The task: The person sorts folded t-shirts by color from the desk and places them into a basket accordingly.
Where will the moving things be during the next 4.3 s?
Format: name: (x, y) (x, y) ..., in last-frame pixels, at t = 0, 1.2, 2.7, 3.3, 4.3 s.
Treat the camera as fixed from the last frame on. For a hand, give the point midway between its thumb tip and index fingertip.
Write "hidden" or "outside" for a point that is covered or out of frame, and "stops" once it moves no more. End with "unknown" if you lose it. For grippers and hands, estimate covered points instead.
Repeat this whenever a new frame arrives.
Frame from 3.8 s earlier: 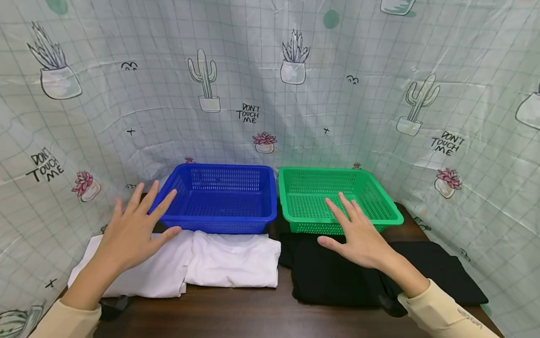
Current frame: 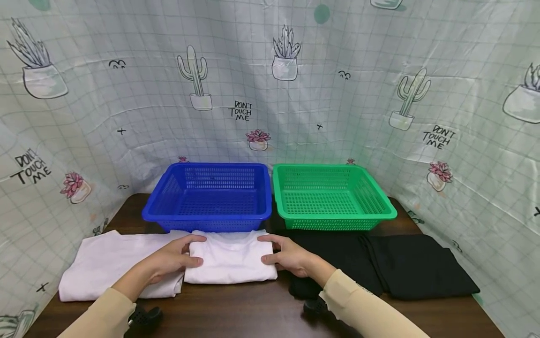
folded white t-shirt: (230, 257) (229, 255) (214, 190) (209, 186) (212, 191)
left hand: (209, 248) (206, 245) (189, 178) (189, 177) (193, 183)
right hand: (261, 248) (263, 243) (250, 181) (242, 179) (243, 186)

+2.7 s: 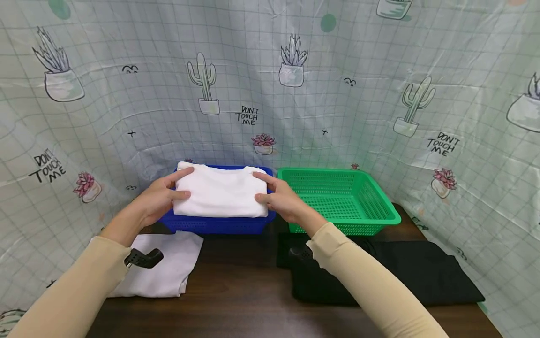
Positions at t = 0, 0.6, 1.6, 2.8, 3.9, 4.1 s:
folded white t-shirt: (221, 192) (216, 188) (218, 193) (219, 201) stops
left hand: (197, 180) (196, 179) (199, 185) (201, 195) (203, 202) (202, 202)
right hand: (256, 184) (247, 182) (248, 189) (245, 198) (243, 203) (242, 203)

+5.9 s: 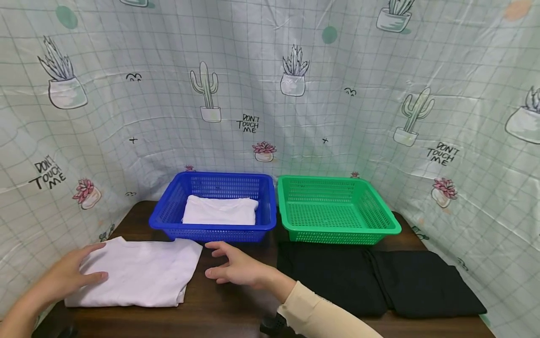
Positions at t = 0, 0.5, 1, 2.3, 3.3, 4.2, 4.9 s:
folded white t-shirt: (135, 273) (135, 273) (135, 273) (152, 275) (159, 254) (214, 195) (221, 199)
left hand: (113, 257) (112, 260) (111, 264) (137, 261) (135, 232) (193, 182) (201, 190)
right hand: (209, 257) (199, 261) (192, 260) (190, 260) (205, 235) (246, 183) (248, 188)

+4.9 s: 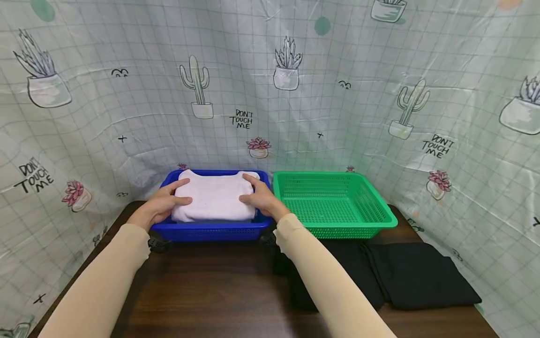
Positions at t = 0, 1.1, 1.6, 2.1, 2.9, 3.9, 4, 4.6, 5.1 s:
folded white t-shirt: (215, 197) (212, 204) (213, 207) stops
left hand: (195, 189) (196, 196) (195, 201) (196, 203) unknown
right hand: (243, 186) (240, 195) (238, 199) (239, 204) (239, 206) (235, 202) (237, 200) (296, 209) (363, 243)

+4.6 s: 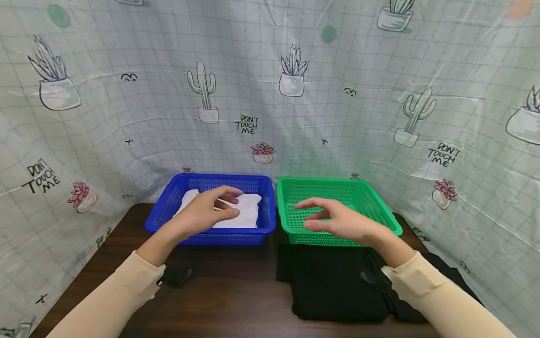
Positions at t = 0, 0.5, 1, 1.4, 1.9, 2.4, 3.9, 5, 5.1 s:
folded black t-shirt: (334, 282) (334, 282) (335, 282) (332, 283) (321, 283) (313, 282) (345, 204) (333, 207) (333, 209)
left hand: (243, 202) (284, 252) (294, 256) (301, 262) (293, 262) (293, 260) (326, 190) (318, 197) (319, 197)
right hand: (300, 215) (367, 251) (365, 262) (357, 265) (351, 265) (336, 267) (361, 191) (348, 201) (350, 201)

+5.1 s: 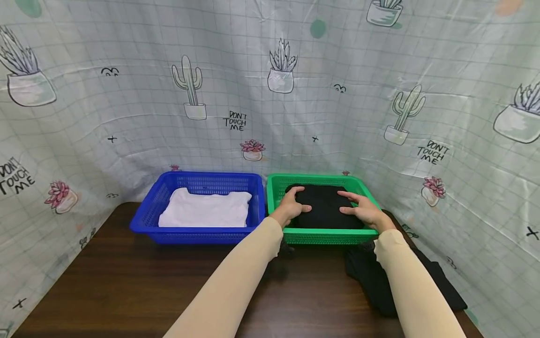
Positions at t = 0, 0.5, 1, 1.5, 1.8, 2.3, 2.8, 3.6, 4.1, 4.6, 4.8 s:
folded black t-shirt: (408, 279) (408, 279) (408, 279) (408, 279) (408, 279) (408, 279) (408, 279) (408, 279) (408, 279) (398, 281) (392, 281)
left hand: (310, 196) (307, 201) (305, 205) (304, 206) (304, 208) (303, 208) (305, 205) (342, 235) (357, 274) (358, 271) (355, 270)
right hand: (341, 200) (338, 204) (338, 207) (338, 209) (338, 210) (337, 211) (341, 208) (409, 236) (420, 261) (414, 263) (410, 263)

